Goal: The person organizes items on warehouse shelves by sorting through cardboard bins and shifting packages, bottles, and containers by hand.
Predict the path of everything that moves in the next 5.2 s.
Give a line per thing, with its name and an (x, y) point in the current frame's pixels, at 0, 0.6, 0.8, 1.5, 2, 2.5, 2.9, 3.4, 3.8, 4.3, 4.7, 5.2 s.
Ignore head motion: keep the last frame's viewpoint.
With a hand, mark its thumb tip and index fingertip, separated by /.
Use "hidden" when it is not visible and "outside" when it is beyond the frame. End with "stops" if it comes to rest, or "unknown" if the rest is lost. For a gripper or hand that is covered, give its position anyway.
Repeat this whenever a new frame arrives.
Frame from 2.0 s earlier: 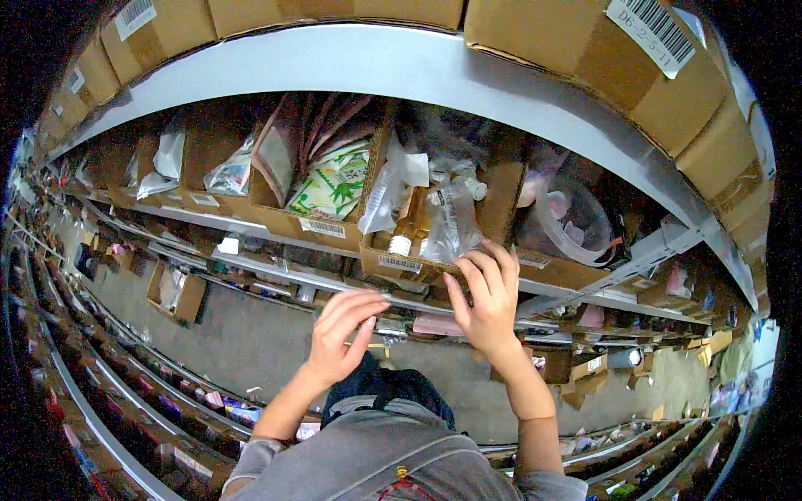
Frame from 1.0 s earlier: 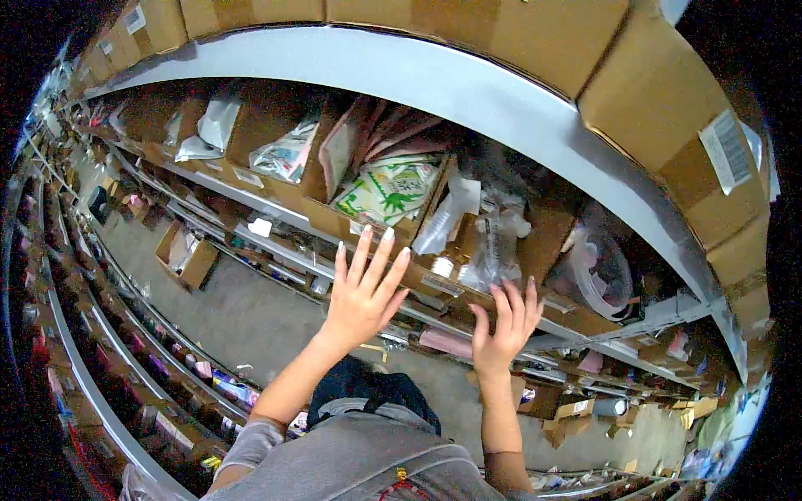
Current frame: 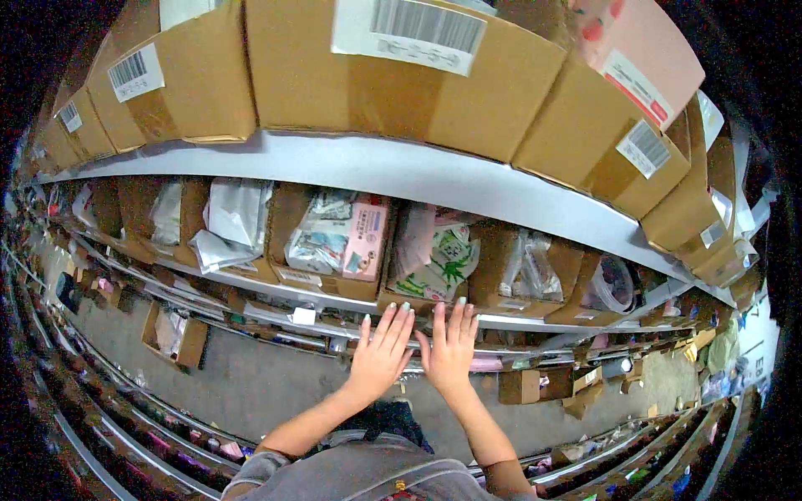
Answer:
left hand: (410, 352)/(408, 315) (339, 328)/(320, 287) (311, 321)/(288, 281) (310, 310)/(297, 273) (245, 303)/(239, 282) (241, 297)/(212, 265) (247, 298)/(226, 270) (246, 295)/(228, 280) (242, 304)/(225, 268) (171, 286)/(159, 258) (155, 273)/(146, 244) (163, 271)/(153, 242)
right hand: (421, 334)/(438, 304) (376, 329)/(396, 292) (340, 330)/(356, 289) (337, 308)/(354, 274) (344, 309)/(355, 274) (343, 309)/(353, 274) (344, 309)/(347, 275) (342, 305)/(351, 270) (321, 294)/(344, 270) (279, 304)/(287, 285) (201, 318)/(200, 306) (192, 300)/(190, 289)

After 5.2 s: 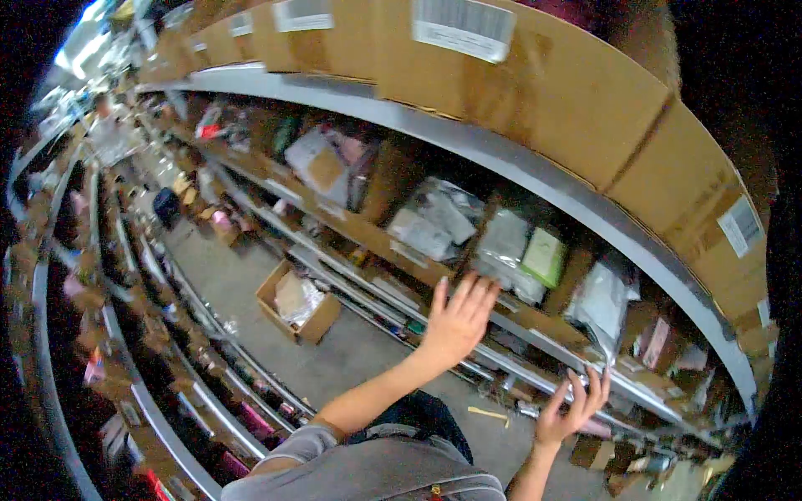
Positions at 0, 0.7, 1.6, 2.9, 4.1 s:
cardboard bin with green box and plastic bag: (520, 259) (520, 259) (522, 257) (514, 276) (510, 271)
small green box: (544, 257) (544, 257) (544, 257) (544, 257) (551, 280)
left hand: (486, 320)/(493, 285) (486, 318)/(495, 284) (485, 319)/(494, 284) (473, 338)/(471, 321) (472, 342)/(472, 322)

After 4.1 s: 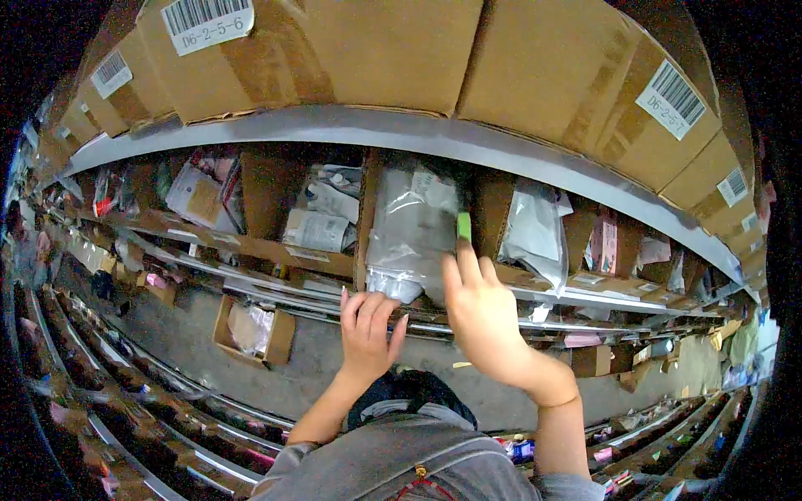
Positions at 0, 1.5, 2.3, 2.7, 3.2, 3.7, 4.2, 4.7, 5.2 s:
small green box: (464, 228) (468, 254) stops
clear plastic bag of white items: (414, 225) (416, 232) (427, 209) (428, 201) (417, 203) (422, 204) (444, 199) (430, 212) (415, 211)
left hand: (403, 319)/(393, 301) (385, 282)/(386, 264) (420, 257)/(426, 249) (409, 251)/(409, 239) (403, 247)/(413, 253) (415, 242)/(415, 252) (443, 227)/(423, 215) (432, 256)/(397, 264) (396, 321)/(377, 285)
right hand: (455, 286)/(455, 267) (436, 317)/(441, 297) (442, 271)/(444, 240) (423, 282)/(430, 214) (430, 271)/(407, 232) (431, 271)/(421, 229) (432, 292)/(444, 238) (435, 324)/(438, 286) (467, 328)/(456, 307)

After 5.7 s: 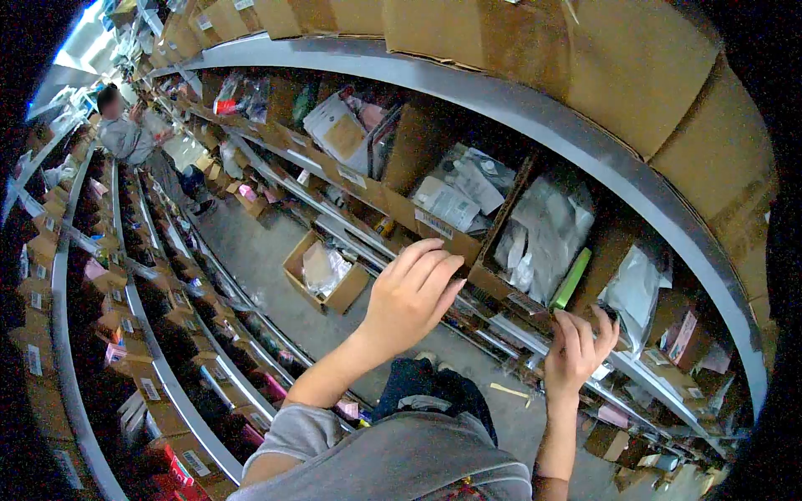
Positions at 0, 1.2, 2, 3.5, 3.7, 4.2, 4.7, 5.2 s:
cardboard bin with green box and plastic bag: (545, 244) (442, 145) stops
cardboard bin of small white packets: (454, 182) (460, 189) (457, 194) (460, 195) stops
flat beige packet with label: (444, 202) (444, 202) (444, 202) (444, 202) (435, 197) (477, 170) (472, 161) (486, 139)
left hand: (457, 283)/(458, 258) (396, 237)/(406, 200) (387, 240)/(402, 206) stops
right hand: (564, 327)/(561, 313) (479, 211)/(477, 192) (446, 208)/(449, 198) (468, 176)/(476, 171) (438, 197)/(441, 179) (472, 161)/(503, 150) (478, 149)/(503, 152) (494, 100)/(511, 98)

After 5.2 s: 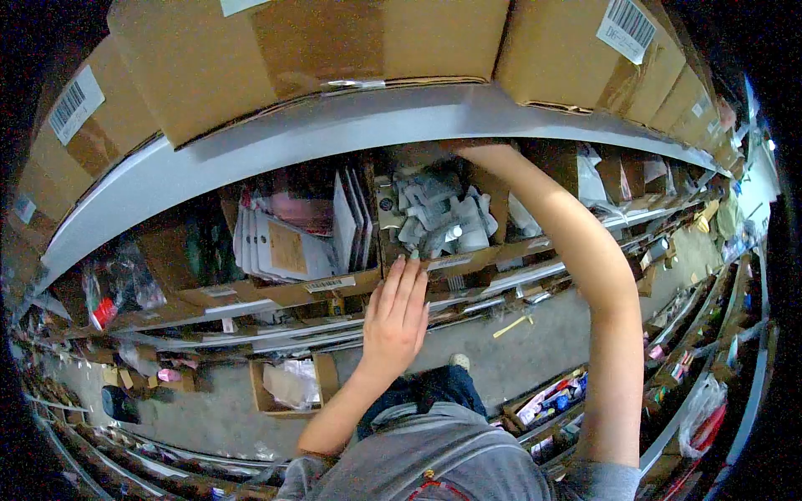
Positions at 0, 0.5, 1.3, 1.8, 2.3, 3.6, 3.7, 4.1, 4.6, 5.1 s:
left hand: (425, 308)/(422, 273) (425, 309)/(423, 274) (437, 284)/(426, 245) unknown
right hand: (419, 114)/(426, 104) (387, 202)/(391, 205) (390, 172)/(401, 171) (388, 176)/(397, 177) (391, 171)/(395, 179) (431, 249)/(416, 237) (411, 221)/(403, 213) (444, 205)/(440, 199) (460, 280)/(450, 243) (414, 275)/(432, 224)

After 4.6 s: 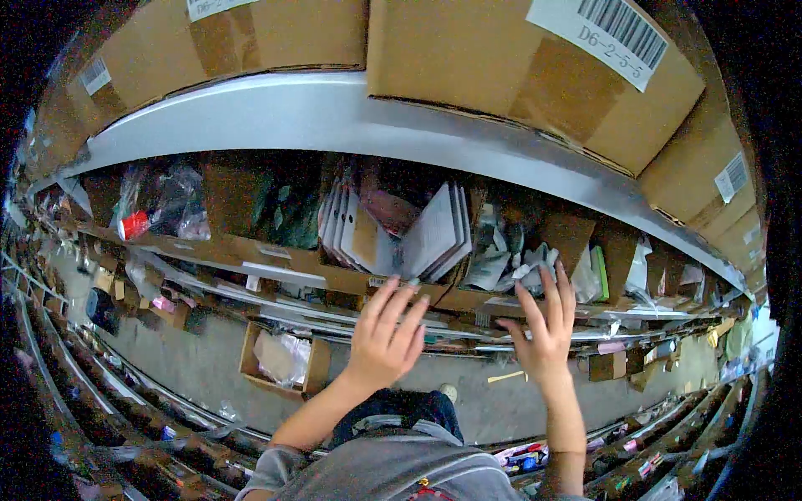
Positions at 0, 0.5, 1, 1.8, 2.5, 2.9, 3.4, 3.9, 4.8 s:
cardboard bin of small white packets: (516, 257) (512, 255) (509, 246) (506, 235) stops
left hand: (417, 328)/(422, 299) (370, 329)/(366, 302) (370, 327)/(349, 288) (351, 302)/(335, 274) (388, 279)/(361, 239) (405, 262)/(374, 222) (402, 254)/(376, 221) (446, 272)/(424, 222) (441, 286)/(421, 237)
right hand: (512, 322)/(521, 287) (467, 303)/(507, 263) (462, 297)/(508, 253) (444, 267)/(482, 228) (445, 268)/(465, 239) (446, 269)/(465, 239) unknown

